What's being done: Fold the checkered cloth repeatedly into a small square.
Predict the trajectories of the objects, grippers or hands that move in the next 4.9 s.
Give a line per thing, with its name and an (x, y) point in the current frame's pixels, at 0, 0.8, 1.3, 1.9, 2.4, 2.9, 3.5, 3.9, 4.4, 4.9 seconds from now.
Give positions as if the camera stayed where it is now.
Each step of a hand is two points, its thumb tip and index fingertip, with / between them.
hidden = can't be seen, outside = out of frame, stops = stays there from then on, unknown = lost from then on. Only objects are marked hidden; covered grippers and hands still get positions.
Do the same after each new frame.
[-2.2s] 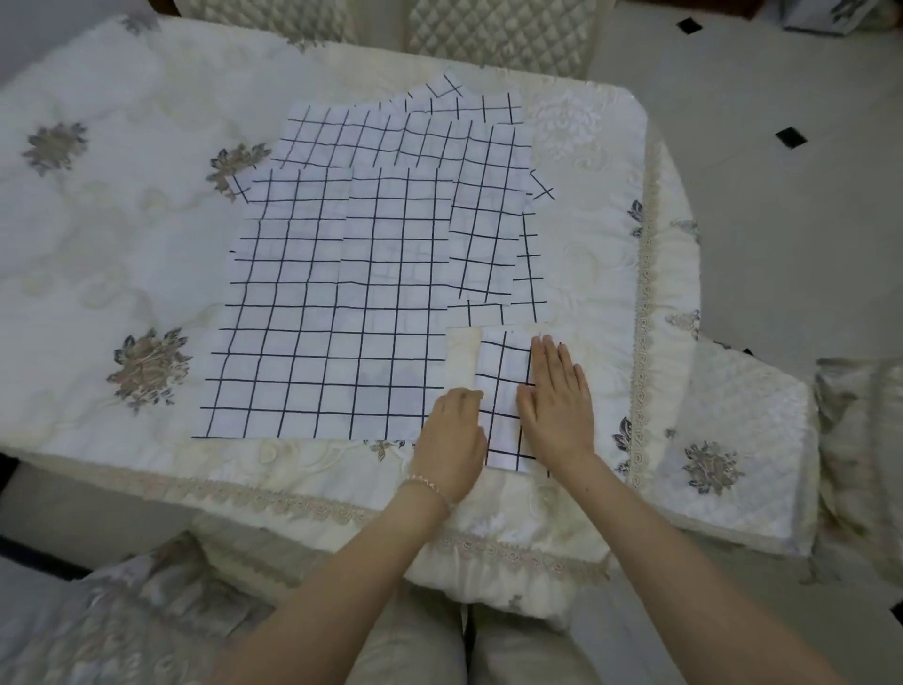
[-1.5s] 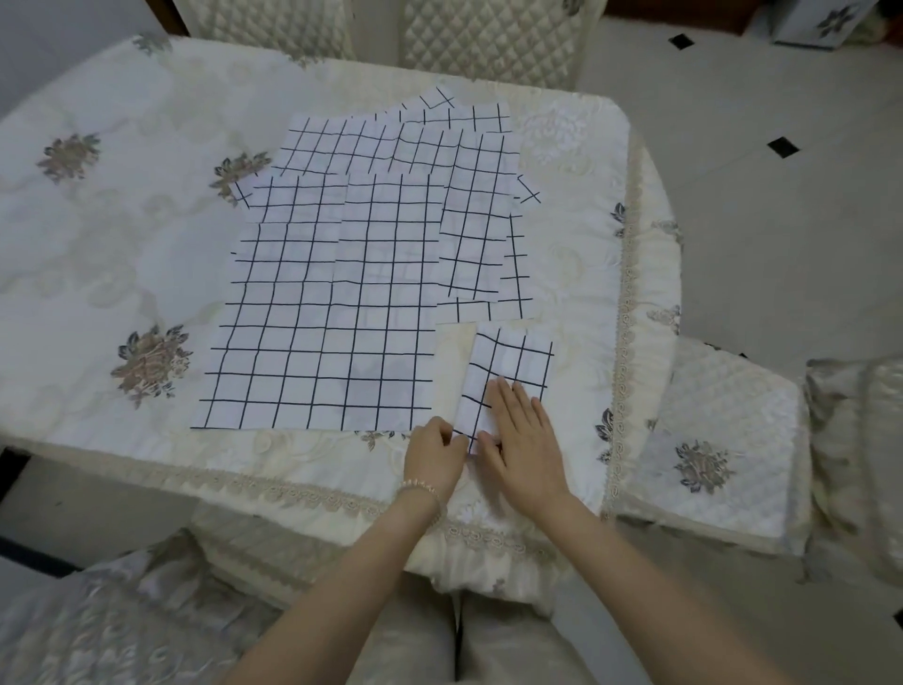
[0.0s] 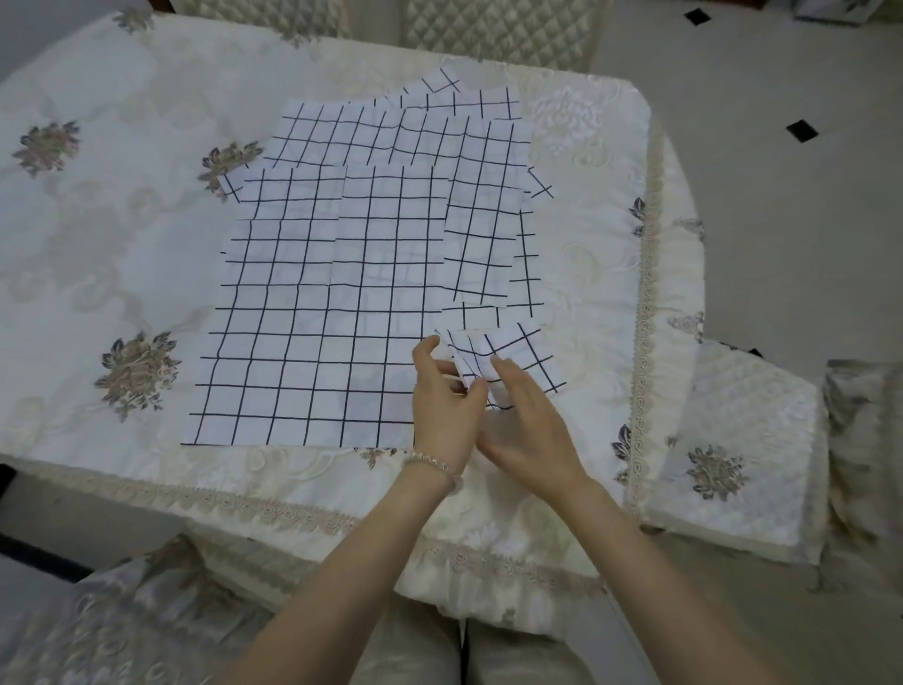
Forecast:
white checkered cloth: (502, 373) (532, 389) (521, 412) (522, 390) stops
left hand: (479, 376)/(440, 336) (485, 396)/(485, 403) (466, 422)/(480, 417) (479, 387)/(470, 403) (479, 384)/(460, 395) (481, 391)/(465, 390) (507, 401)/(500, 359) (501, 403)/(510, 355) (511, 391)/(501, 355) (507, 386)/(498, 348)
right hand: (475, 424)/(491, 359) (557, 393)/(567, 402) (565, 458)/(544, 428) (557, 404)/(556, 413) (564, 399)/(561, 414) (562, 396)/(574, 381) (560, 405)/(567, 363) (495, 375)/(511, 339) (542, 387)/(561, 351) (541, 385)/(560, 352)

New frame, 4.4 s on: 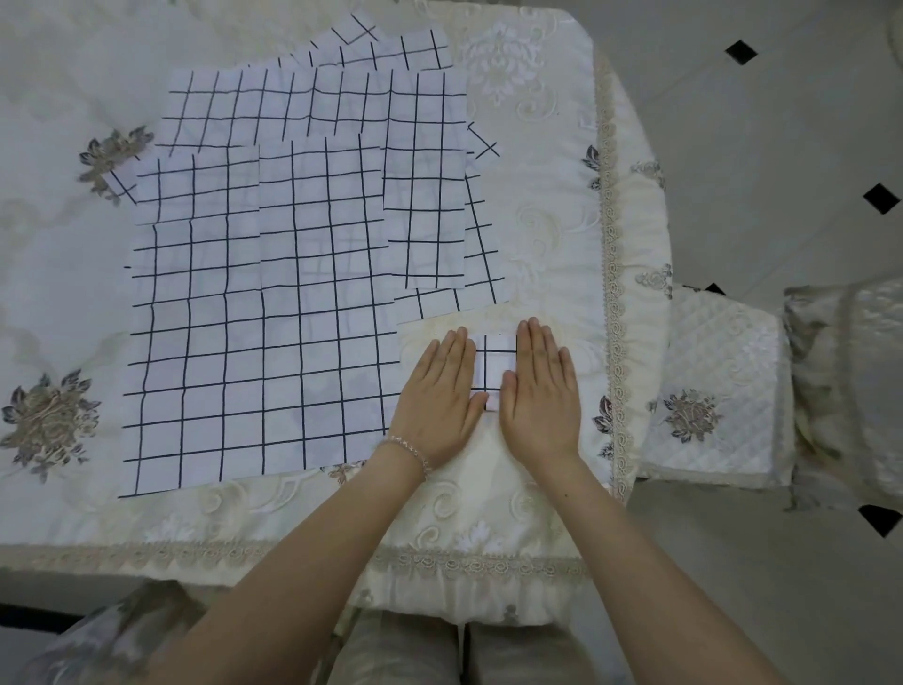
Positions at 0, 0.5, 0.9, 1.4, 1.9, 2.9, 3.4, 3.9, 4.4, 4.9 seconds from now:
white checkered cloth: (494, 371) (496, 373) (496, 376) (495, 409) (496, 415) (243, 377) (35, 426) (33, 435) (62, 429) (32, 445)
left hand: (482, 382)/(467, 341) (477, 376)/(462, 334) (473, 378)/(459, 321) (423, 414)/(410, 382) (483, 419)/(476, 424) (204, 380)/(190, 360) outside outside (37, 431)/(28, 398) (266, 440)/(265, 389)
right hand: (514, 370)/(529, 328) (513, 369)/(528, 329) (521, 361)/(525, 338) (528, 402)/(532, 397) (534, 411)/(541, 403) (287, 390)/(294, 376) (67, 434)/(65, 451) (36, 440)/(46, 410) (47, 445)/(56, 395) (290, 426)/(294, 371)

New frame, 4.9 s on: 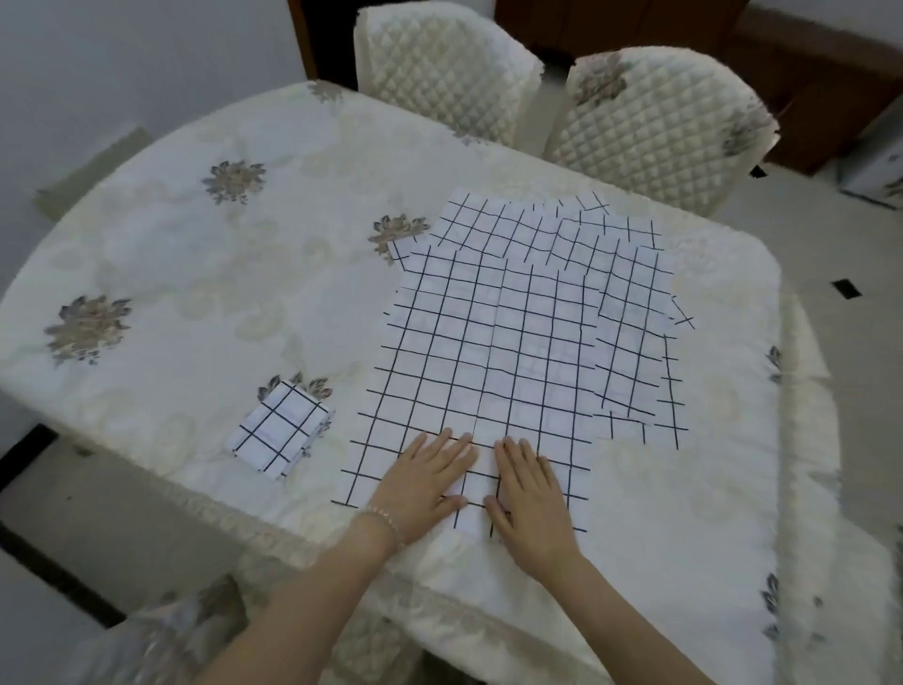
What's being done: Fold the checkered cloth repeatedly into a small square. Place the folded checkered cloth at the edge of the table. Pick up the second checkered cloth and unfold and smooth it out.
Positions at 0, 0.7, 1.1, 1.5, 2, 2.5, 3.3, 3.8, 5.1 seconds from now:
white checkered cloth: (488, 374) (566, 375) (644, 406) (671, 424) (607, 444) (572, 463) (559, 446) (566, 452) (571, 444)
left hand: (465, 496)/(468, 450) (600, 400)/(585, 436) (734, 379)/(718, 413) (624, 372)/(632, 371) (563, 334)/(513, 332) (497, 353)/(487, 338) (539, 328)/(531, 297) (573, 393)/(570, 358) (551, 523)/(545, 475)
right hand: (490, 491)/(501, 445) (699, 459)/(702, 438) outside outside (748, 304)/(723, 333) (679, 407)/(688, 422) (616, 336)/(627, 312) (576, 381)/(585, 354) (602, 517)/(614, 476)

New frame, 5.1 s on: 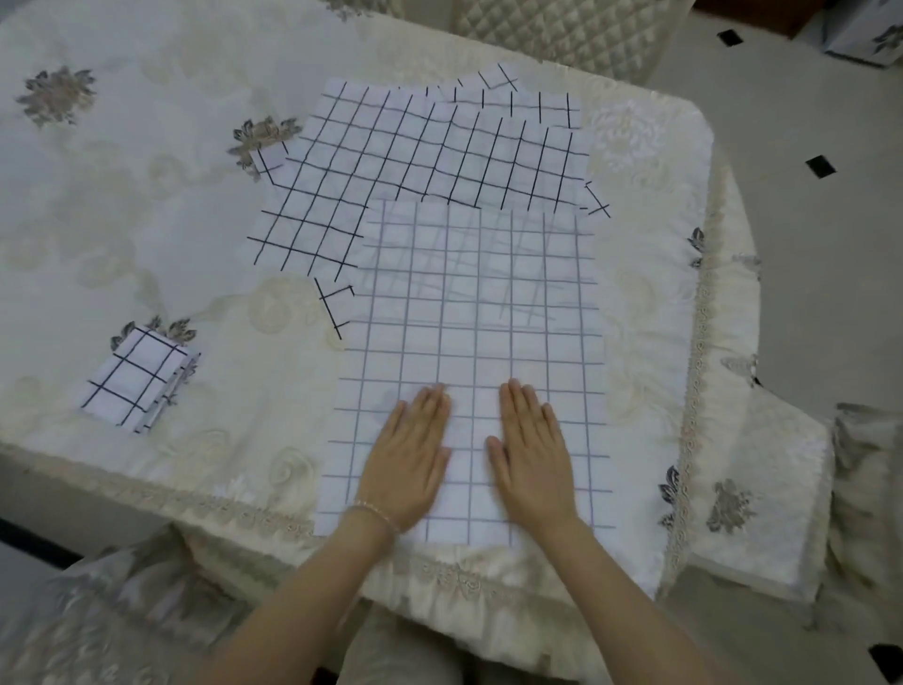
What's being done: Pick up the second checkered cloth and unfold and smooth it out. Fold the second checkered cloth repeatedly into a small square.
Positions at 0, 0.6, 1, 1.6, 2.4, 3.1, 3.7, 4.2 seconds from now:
white checkered cloth: (473, 360) (473, 368) (475, 368) (478, 378) (480, 371) (491, 427) (485, 371) (482, 359)
left hand: (441, 443)/(437, 396) (454, 487)/(448, 440) (410, 495)/(404, 450) (403, 585)/(422, 576) (433, 489)/(426, 496) (364, 434)/(350, 422) (376, 312)/(351, 307) (379, 297)/(366, 296)
right hand: (495, 432)/(512, 388) (477, 479)/(489, 431) (536, 485)/(553, 438) (507, 544)/(498, 489) (548, 513)/(545, 510) (623, 441)/(627, 427) (598, 317)/(611, 339) (585, 307)/(591, 312)

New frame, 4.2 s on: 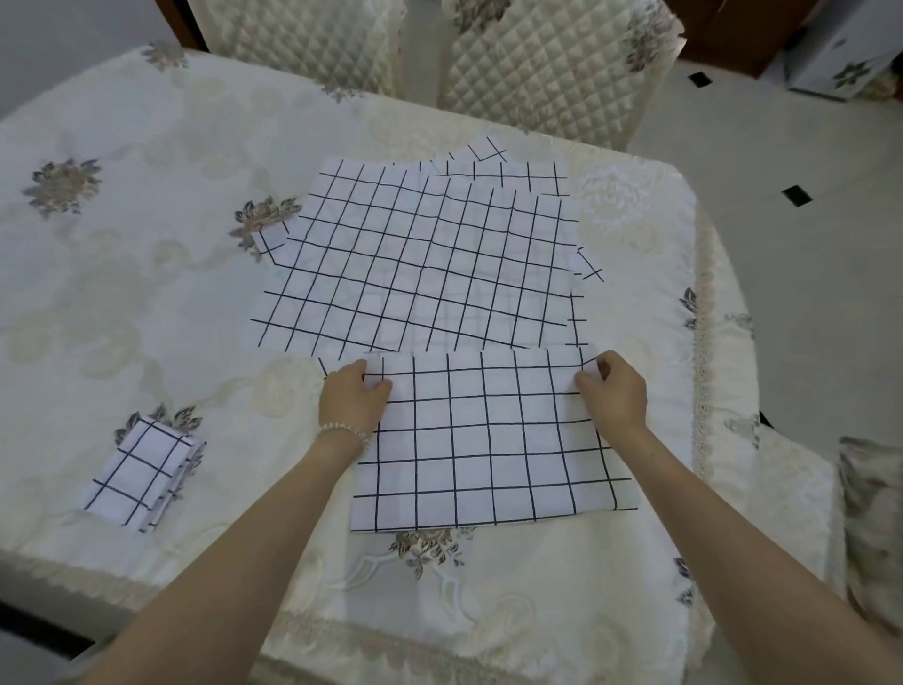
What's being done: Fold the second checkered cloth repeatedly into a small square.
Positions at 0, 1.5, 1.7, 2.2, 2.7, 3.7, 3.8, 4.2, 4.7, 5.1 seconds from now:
white checkered cloth: (488, 435) (481, 436) (481, 435) (483, 435) (492, 437) (488, 437) (490, 438) (491, 438) (502, 446) (559, 425)
left hand: (383, 376)/(371, 381) (406, 418)/(396, 379) (406, 421)/(396, 379) (404, 421)/(395, 380) (479, 433)/(465, 387) (394, 505)/(367, 489) (401, 512)/(367, 505) (380, 518)/(374, 544) (445, 485)/(447, 500) (597, 512)/(587, 506)
right hand: (587, 376)/(593, 381) (583, 384)/(570, 360) (585, 389)/(573, 360) (480, 441)/(490, 399) (570, 448)/(580, 406) (574, 450)/(580, 408) (575, 451)/(581, 408) (573, 451)/(580, 410) (582, 444)/(581, 404) (578, 448)/(583, 452)

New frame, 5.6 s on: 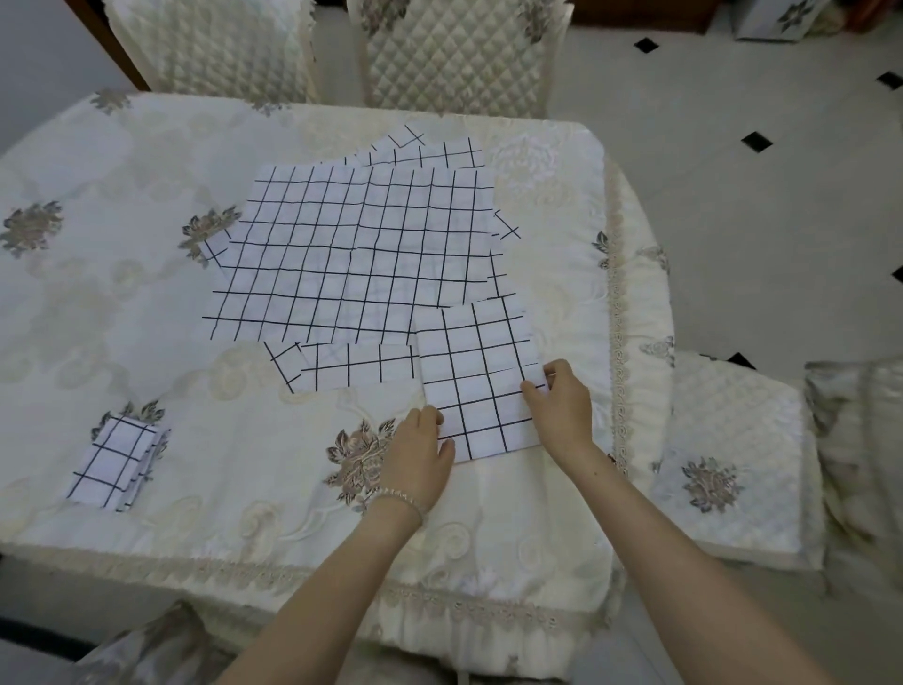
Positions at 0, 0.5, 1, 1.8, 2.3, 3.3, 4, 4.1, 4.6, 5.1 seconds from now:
white checkered cloth: (483, 379) (475, 377) (474, 377) (479, 379) (477, 376) (473, 378) (412, 420) (412, 419) (441, 402) (457, 412)
left hand: (447, 436)/(440, 423) (431, 430)/(426, 395) (438, 434)/(427, 398) (458, 353)/(451, 316) (437, 328)/(431, 303) (433, 324)/(423, 320) (351, 466)/(350, 475) (350, 462)/(347, 474) (463, 455)/(453, 448) (433, 474)/(437, 462)
right hand: (527, 383)/(537, 381) (519, 381)/(530, 361) (484, 387)/(494, 350) (509, 382)/(519, 343) (508, 382)/(520, 342) (507, 385)/(517, 346) (454, 423)/(469, 385) (453, 426)/(469, 386) (455, 408)/(466, 430) (496, 416)/(502, 407)

